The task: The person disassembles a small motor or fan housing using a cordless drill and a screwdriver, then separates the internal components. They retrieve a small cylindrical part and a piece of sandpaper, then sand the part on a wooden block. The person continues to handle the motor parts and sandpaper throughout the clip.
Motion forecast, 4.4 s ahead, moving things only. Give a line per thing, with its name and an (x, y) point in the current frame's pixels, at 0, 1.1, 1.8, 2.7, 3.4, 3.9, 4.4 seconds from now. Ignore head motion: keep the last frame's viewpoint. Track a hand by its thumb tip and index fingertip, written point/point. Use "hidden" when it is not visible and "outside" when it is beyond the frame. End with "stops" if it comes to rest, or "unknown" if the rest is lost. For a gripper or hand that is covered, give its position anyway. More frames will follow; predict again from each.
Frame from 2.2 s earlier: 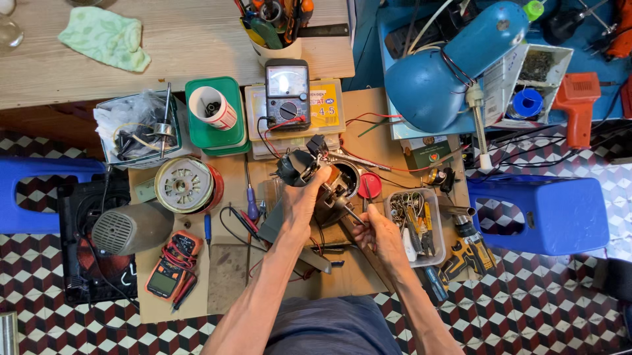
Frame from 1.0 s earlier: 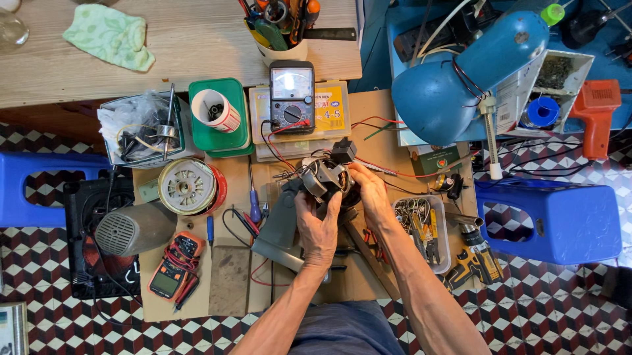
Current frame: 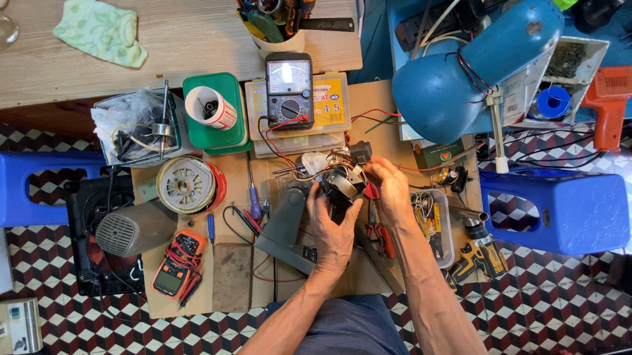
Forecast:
electric fan motor assembly: (343, 184) (342, 180) (330, 173) (338, 179) stops
yellow and black cordless drill: (481, 253) (481, 253) (481, 253) (570, 308) (465, 216) (457, 209) (458, 208)
left hand: (359, 202)/(333, 188) (337, 209)/(311, 166) (286, 241)/(282, 224) (359, 202)/(331, 168) (355, 205)/(327, 173) stops
right hand: (375, 165)/(366, 157) (430, 291)/(427, 280) (466, 254)/(464, 263) (535, 304)/(530, 291) (449, 248)/(450, 232) (440, 240)/(441, 223) (438, 239)/(439, 223)

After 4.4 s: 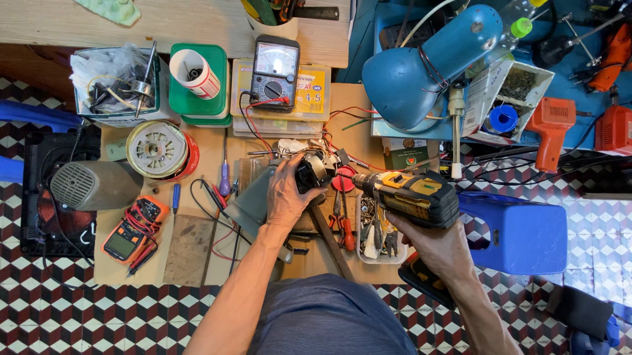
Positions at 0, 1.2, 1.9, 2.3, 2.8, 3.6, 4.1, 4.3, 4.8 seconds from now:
yellow and black cordless drill: (415, 197) (387, 165) (387, 160) (388, 159) (397, 165) (427, 192) (345, 138) (339, 137) (334, 136)
right hand: (392, 220)/(396, 208) (373, 195)/(379, 170) (378, 195)/(382, 176) (376, 192)/(383, 173) (377, 197)/(386, 179) (390, 226)/(398, 187) (315, 180)/(325, 154) (308, 180)/(328, 160) (309, 177)/(325, 153)

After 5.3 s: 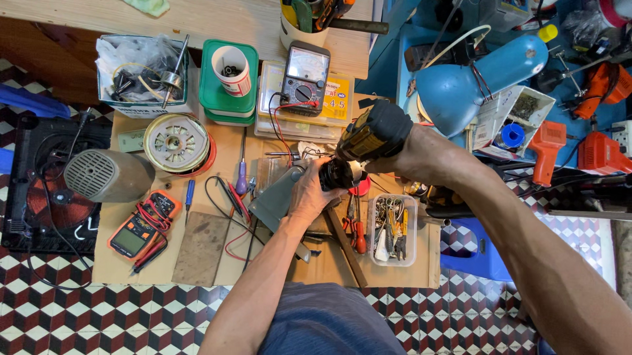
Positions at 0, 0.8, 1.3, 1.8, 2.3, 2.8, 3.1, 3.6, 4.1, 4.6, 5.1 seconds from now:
yellow and black cordless drill: (376, 133) (366, 133) (367, 134) (366, 138) (365, 138) (372, 155) (493, 259) (444, 297) (429, 268) (436, 266) (436, 266)
right hand: (368, 173)/(366, 153) (361, 176)/(363, 150) (361, 173)/(372, 160) (356, 177)/(356, 151) (356, 179)/(370, 162) (356, 188)/(377, 165) (453, 267)/(456, 257) (443, 287)/(436, 281) (406, 271)/(408, 279) (366, 181)/(368, 175) (367, 184)/(369, 178)

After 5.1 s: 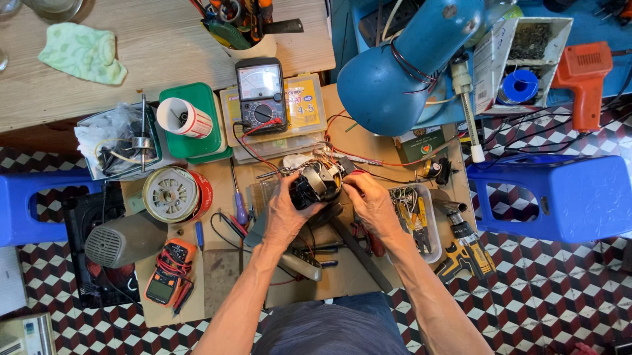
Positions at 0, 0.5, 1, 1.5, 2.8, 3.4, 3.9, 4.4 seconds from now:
left hand: (322, 205)/(296, 174) (322, 206)/(296, 174) (324, 206)/(297, 173) (313, 202)/(294, 170) (282, 164)/(277, 158) (328, 215)/(294, 190) (333, 199)/(307, 160) (336, 199)/(306, 163)
right hand: (345, 187)/(347, 181) (347, 184)/(350, 176) (372, 191)/(374, 195) (371, 173)/(367, 177) (315, 197)/(318, 168) (364, 201)/(367, 198) (357, 182)/(359, 168) (353, 184)/(349, 168)

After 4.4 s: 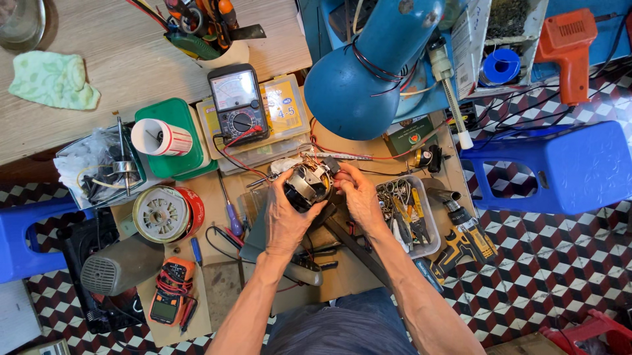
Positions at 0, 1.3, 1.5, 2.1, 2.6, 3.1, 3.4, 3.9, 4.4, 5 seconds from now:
electric fan motor assembly: (308, 185) (306, 185) (305, 185) (286, 182) (291, 182) (258, 181) (262, 187) (289, 197) stops
left hand: (325, 202)/(290, 170) (322, 204)/(291, 167) (322, 205)/(289, 168) (314, 198)/(287, 173) (316, 193)/(277, 167) (287, 193)/(258, 173) (275, 200)/(262, 180) (298, 208)/(299, 193) (282, 204)/(295, 192) (300, 205)/(311, 202)
right hand: (343, 182)/(338, 166) (337, 185)/(333, 179) (336, 183)/(333, 177) (332, 178)/(330, 167) (334, 179)/(329, 169) (333, 167)/(326, 157) (311, 191)/(308, 172) (309, 228)/(318, 171) (309, 230)/(313, 175) (307, 230)/(315, 175)

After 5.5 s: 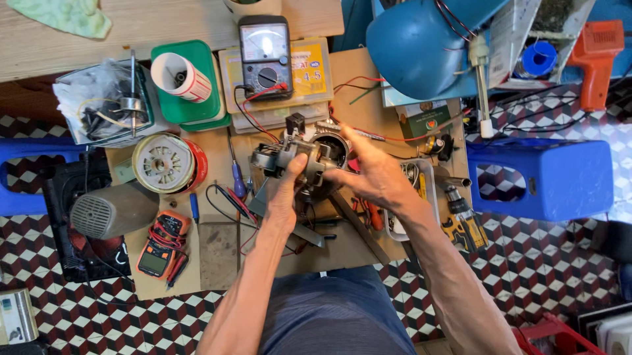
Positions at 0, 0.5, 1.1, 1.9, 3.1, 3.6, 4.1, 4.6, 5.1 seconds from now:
large red-handled screwdriver: (374, 214) (367, 197) (373, 236) (339, 256) (344, 253) (321, 250) (318, 243) (342, 249) (352, 254)
left hand: (302, 162)/(305, 156) (303, 161)/(293, 152) (313, 153)/(315, 152) (318, 158)/(319, 160) (324, 167)/(317, 172) (322, 167)/(300, 161) (326, 163)/(310, 164) (324, 163)/(308, 158) (321, 163)/(317, 168)
right hand: (328, 175)/(345, 121) (364, 212)/(372, 203) (382, 209)/(387, 210) (338, 245)/(337, 210) (342, 227)/(341, 196) (322, 232)/(330, 203) (317, 223)/(325, 215) (338, 218)/(332, 195) (346, 228)/(341, 197)

